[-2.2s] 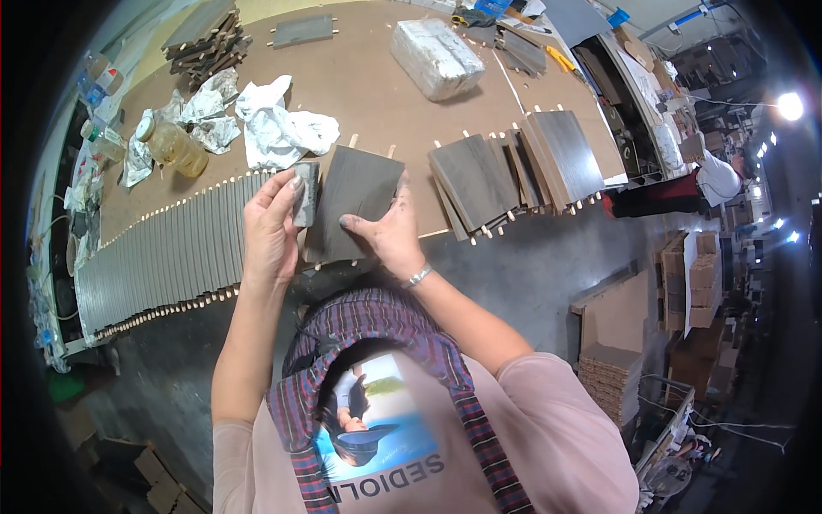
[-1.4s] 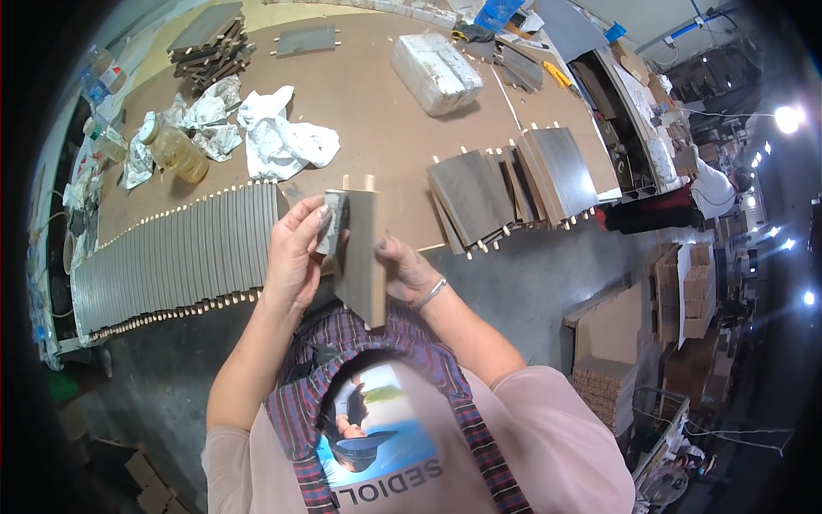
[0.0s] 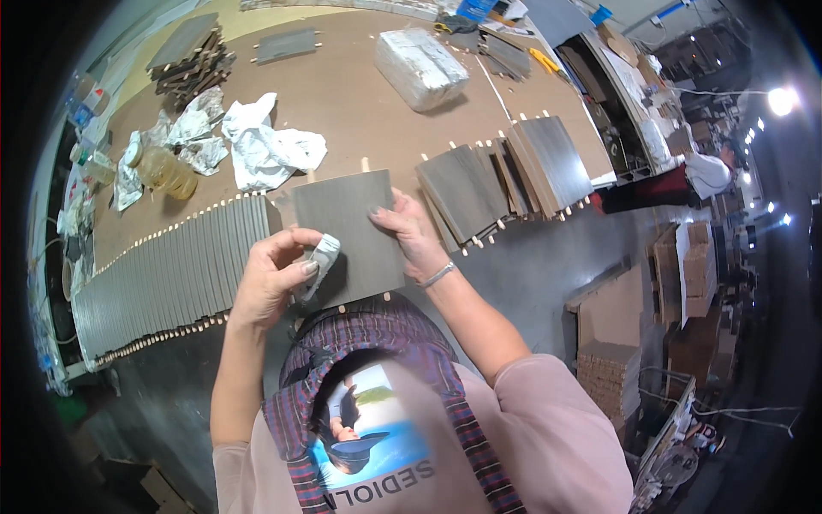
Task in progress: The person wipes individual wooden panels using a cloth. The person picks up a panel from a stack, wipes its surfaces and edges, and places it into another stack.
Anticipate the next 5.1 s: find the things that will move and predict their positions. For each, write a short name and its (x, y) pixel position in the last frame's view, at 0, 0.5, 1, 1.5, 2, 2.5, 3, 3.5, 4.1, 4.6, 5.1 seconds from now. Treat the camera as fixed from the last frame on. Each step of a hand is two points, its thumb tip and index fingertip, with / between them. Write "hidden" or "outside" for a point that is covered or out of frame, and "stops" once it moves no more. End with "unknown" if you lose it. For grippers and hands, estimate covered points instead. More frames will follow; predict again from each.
small grey folded wiping pad: (319, 265) (233, 225) (310, 234) (275, 269) (257, 282) (234, 302) (295, 264) (283, 261) (305, 265) (404, 255) (451, 246)
grey wooden panel with dowels: (349, 238) (289, 206) (374, 218) (459, 183) (465, 187) stops
grey wooden panel with dowels: hidden hidden hidden hidden (278, 237) (331, 232) (346, 238) (329, 239) (355, 243) (459, 244) (494, 261)
grey wooden panel with dowels: hidden hidden hidden hidden hidden (295, 244) hidden hidden hidden (313, 243) (313, 243)
left hand: (305, 261)/(312, 234) (219, 218)/(235, 195) (305, 222)/(311, 198) (260, 256)/(279, 221) (242, 279)/(264, 241) (221, 304)/(238, 268) (276, 254)/(285, 232) (258, 256)/(264, 234) (288, 249)/(298, 231) (408, 250)/(409, 229) (442, 258)/(443, 234)
right hand: (369, 207)/(361, 194) (378, 253)/(347, 229) (410, 222)/(371, 217) (430, 205)/(469, 168) (269, 253)/(284, 215) (337, 220)/(331, 216) (377, 220)/(363, 217) (472, 259)/(508, 232) (436, 238)/(430, 230) (490, 225)/(483, 212) (498, 264)/(477, 224)

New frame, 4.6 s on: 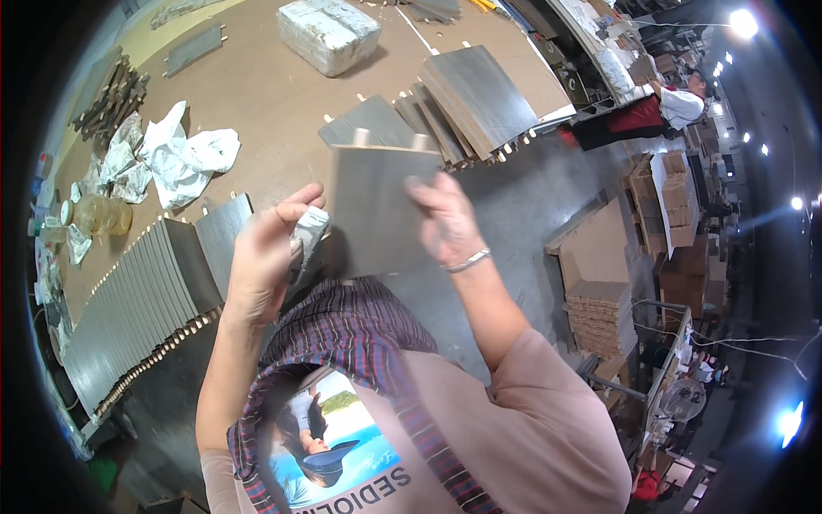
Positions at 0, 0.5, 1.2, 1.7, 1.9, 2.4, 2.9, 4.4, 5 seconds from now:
small grey folded wiping pad: (308, 242) (378, 215) (320, 243) (229, 216) (280, 293) (224, 221) (272, 303) (209, 213) (250, 194)
grey wooden panel with dowels: (380, 212) (434, 222) (424, 224) (320, 220) (318, 212) (304, 238) (321, 159) (276, 236) (286, 242)
left hand: (308, 236)/(312, 209) (371, 230)/(365, 203) (323, 253)/(315, 224) (224, 221)/(225, 193) (267, 304)/(261, 262) (211, 224)/(202, 189) (264, 311)/(258, 274) (193, 211)/(201, 191) (251, 204)/(232, 178)
right hand: (411, 183)/(403, 169) (440, 224)/(406, 183) (438, 214)/(419, 186) (341, 176)/(333, 159) (328, 172)/(322, 156) (303, 191)/(295, 169) (345, 125)/(346, 114) (306, 206)/(290, 191) (280, 263)/(283, 179)

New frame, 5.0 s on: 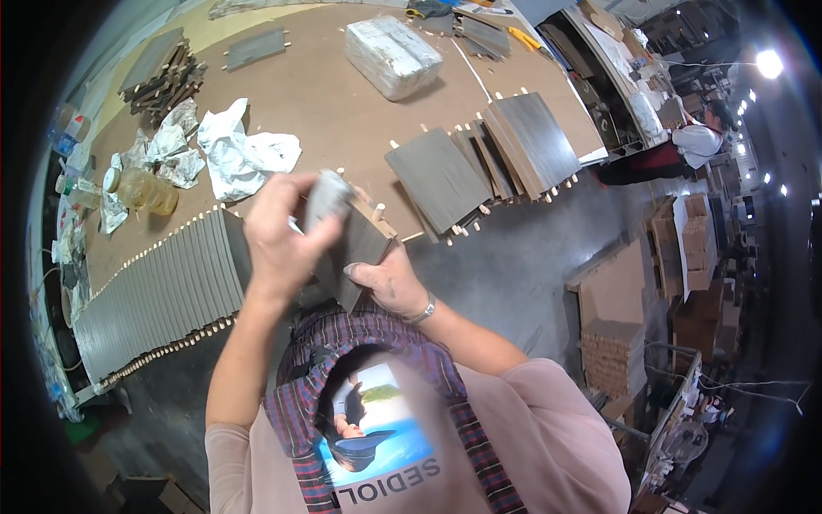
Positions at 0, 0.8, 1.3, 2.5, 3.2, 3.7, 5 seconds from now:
small grey folded wiping pad: (327, 202) (363, 276) (285, 233) (354, 236) (304, 253) (339, 239) (307, 263)
grey wooden panel with dowels: (353, 251) (370, 202) (371, 206) (344, 240) (332, 237) (346, 258) (357, 238)
left hand: (327, 212)/(312, 184) (339, 286)/(353, 254) (283, 256)/(286, 221) (336, 235)/(331, 200) (295, 244)/(305, 220) (341, 250)/(329, 216) (297, 278)/(292, 239)
right hand: (347, 269)/(354, 193) (396, 191)/(395, 183) (397, 192)/(399, 183) (369, 210)/(329, 216) (359, 203)/(332, 201) (356, 267)/(326, 232) (378, 206)/(359, 203)

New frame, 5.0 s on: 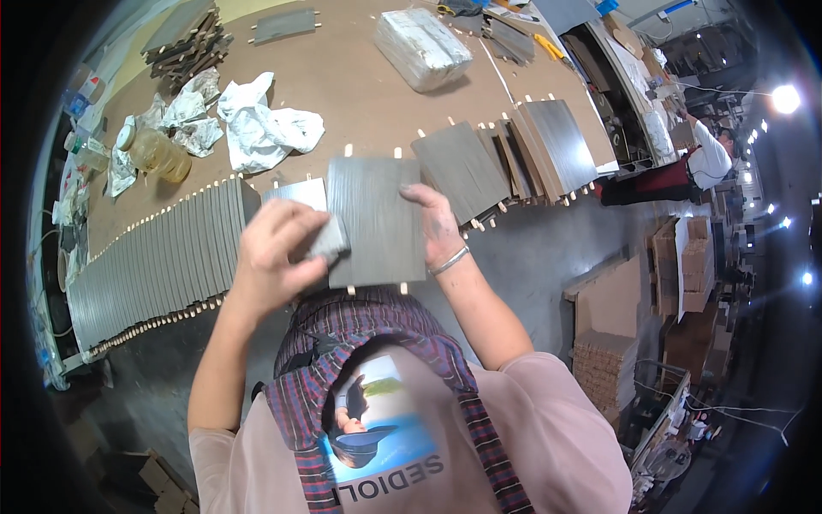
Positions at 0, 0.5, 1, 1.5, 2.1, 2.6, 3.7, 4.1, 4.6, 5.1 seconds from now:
small grey folded wiping pad: (327, 239) (306, 218) (329, 242) (280, 256) (270, 280) (286, 275) (369, 244) (336, 193) (319, 247) (288, 169)
grey wooden panel with dowels: (376, 221) (462, 172) stops
grey wooden panel with dowels: (297, 202) (297, 202) (297, 202) (297, 202) (282, 215) (303, 211) (349, 203) (361, 242) (365, 198) (335, 246)
left hand: (315, 254)/(315, 213) (305, 230)/(301, 200) (328, 256)/(328, 229) (280, 269)/(278, 241) (272, 295)/(266, 267) (289, 288)/(282, 259) (352, 249)/(346, 212) (335, 195)/(320, 165) (311, 258)/(307, 220) (277, 187)/(280, 149)
right hand: (401, 191)/(382, 186) (486, 206)/(482, 205) (480, 197)/(476, 207) (401, 227)/(413, 204) (283, 239)/(294, 187) (313, 233)/(324, 178) (387, 205)/(341, 212) (386, 259)/(341, 193) (403, 178)/(370, 168) (362, 202)/(350, 188)

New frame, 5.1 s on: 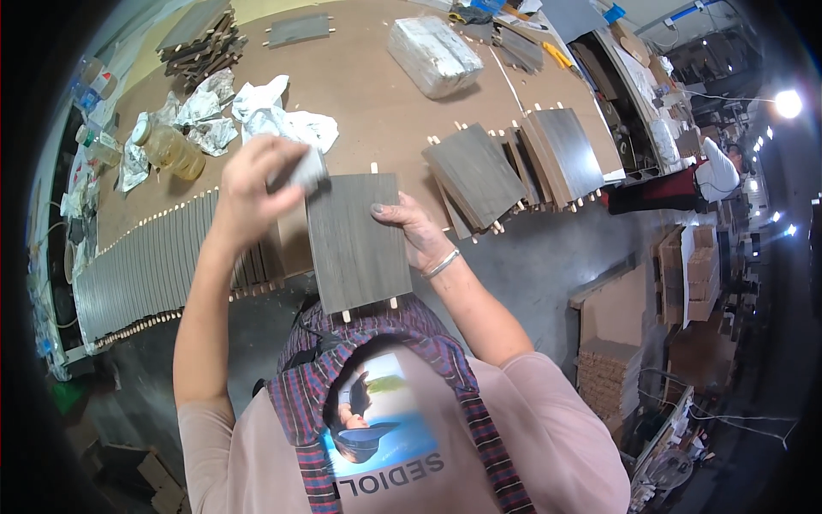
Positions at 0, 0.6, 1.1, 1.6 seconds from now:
small grey folded wiping pad: (306, 170) (305, 211) (339, 244) (340, 168)
grey wooden panel with dowels: (358, 243) (391, 185) (399, 205) (381, 245)
left hand: (295, 187)/(299, 150) (308, 233)/(307, 199) (332, 261)/(333, 219) (338, 179)/(336, 153)
right hand: (377, 205)/(364, 191) (419, 173)/(420, 157) (408, 176)/(377, 182) (380, 208)/(340, 221)

